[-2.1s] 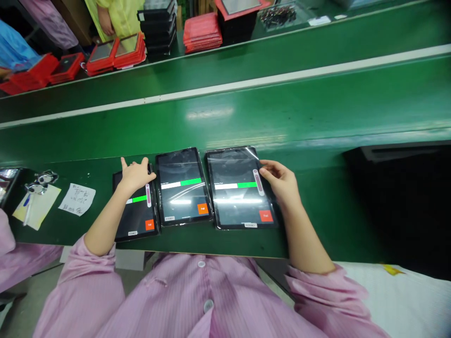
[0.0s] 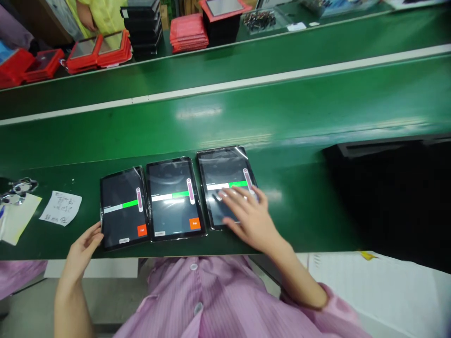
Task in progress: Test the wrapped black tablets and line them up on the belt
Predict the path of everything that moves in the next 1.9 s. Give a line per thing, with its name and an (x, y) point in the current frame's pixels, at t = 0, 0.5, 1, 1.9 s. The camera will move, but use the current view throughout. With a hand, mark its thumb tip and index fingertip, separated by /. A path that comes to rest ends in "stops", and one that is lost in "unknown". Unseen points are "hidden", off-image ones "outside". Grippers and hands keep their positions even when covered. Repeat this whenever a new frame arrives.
left hand: (103, 231)/(101, 223) (107, 234)/(102, 223) (144, 241)/(139, 227) (160, 241)/(152, 220)
right hand: (223, 213)/(217, 192) (206, 233)/(202, 212) (205, 232)/(203, 211) (219, 233)/(219, 217)

